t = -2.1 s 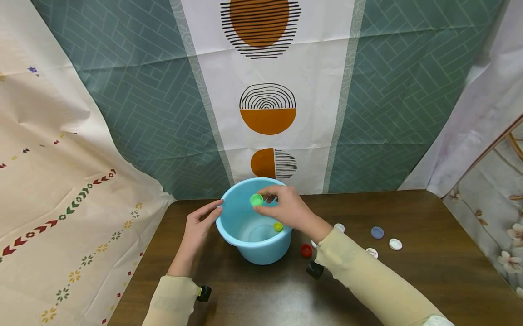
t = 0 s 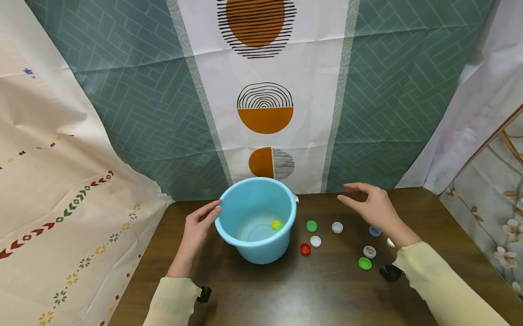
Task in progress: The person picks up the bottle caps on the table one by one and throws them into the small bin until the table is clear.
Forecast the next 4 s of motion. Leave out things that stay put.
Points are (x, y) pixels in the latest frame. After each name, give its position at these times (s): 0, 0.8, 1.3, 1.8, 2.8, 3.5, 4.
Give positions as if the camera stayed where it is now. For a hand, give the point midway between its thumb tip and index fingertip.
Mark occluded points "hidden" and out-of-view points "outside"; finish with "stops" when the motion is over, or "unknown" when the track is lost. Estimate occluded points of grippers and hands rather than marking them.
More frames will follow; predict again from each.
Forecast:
plain white bottle cap: (391, 243) (391, 243) (391, 243) (393, 239) (392, 236) (381, 218) (372, 208)
right hand: (340, 192) (387, 221) (386, 236) (384, 238) (387, 239) (378, 220) (368, 211)

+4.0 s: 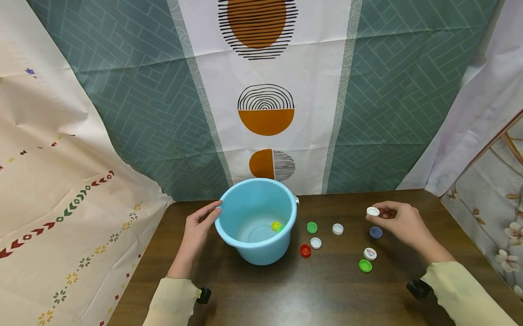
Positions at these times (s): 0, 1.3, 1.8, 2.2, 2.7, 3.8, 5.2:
plain white bottle cap: (373, 211) (326, 193) (315, 187) (307, 186) (298, 184) (271, 190) hidden
right hand: (369, 214) (321, 196) (310, 190) (302, 189) (294, 188) (265, 194) (258, 197)

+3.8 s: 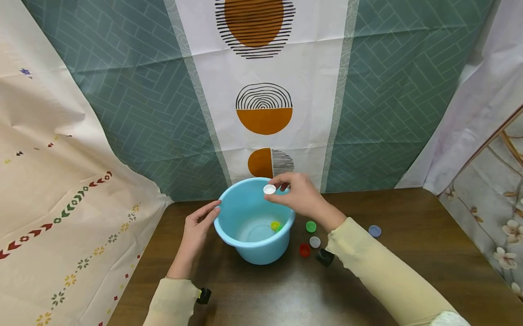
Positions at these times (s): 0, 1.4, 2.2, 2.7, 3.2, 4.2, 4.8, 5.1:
right hand: (264, 193) (257, 196) (289, 189) (323, 194) (363, 208) (372, 230) stops

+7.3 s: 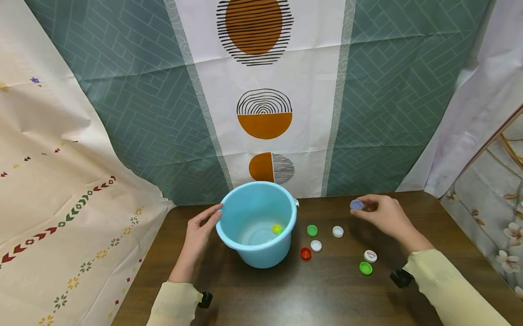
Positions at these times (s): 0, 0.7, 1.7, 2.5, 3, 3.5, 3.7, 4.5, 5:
blue bottle cap: (357, 205) (345, 199) (320, 194) (302, 187) (286, 188) (276, 191) (272, 192) (275, 212) (277, 225)
right hand: (352, 207) (340, 203) (315, 197) (297, 191) (281, 191) (271, 194) (268, 195) (259, 200) (263, 198)

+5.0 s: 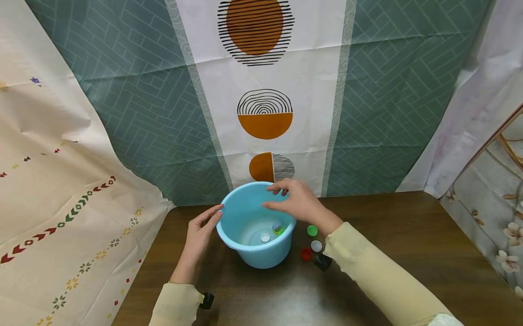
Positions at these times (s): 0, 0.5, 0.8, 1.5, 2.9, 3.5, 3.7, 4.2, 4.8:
white bottle cap with red print: (371, 256) (371, 256) (371, 256) (371, 256) (371, 256) (370, 256) (370, 256) (369, 247) (368, 238)
right hand: (263, 199) (279, 196) (296, 193) (340, 212) (369, 256) (367, 260) (366, 259) (366, 251) (364, 241)

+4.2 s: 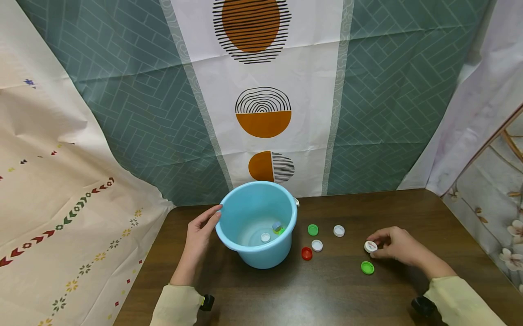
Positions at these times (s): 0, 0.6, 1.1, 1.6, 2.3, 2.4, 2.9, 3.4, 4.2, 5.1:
white bottle cap with red print: (370, 246) (369, 237) (368, 234) (361, 224) (346, 211) (344, 211) (338, 207) (331, 201) (321, 192) (297, 187)
right hand: (367, 250) (365, 240) (364, 236) (357, 226) (342, 215) (340, 214) (334, 210) (327, 204) (317, 195) (293, 191)

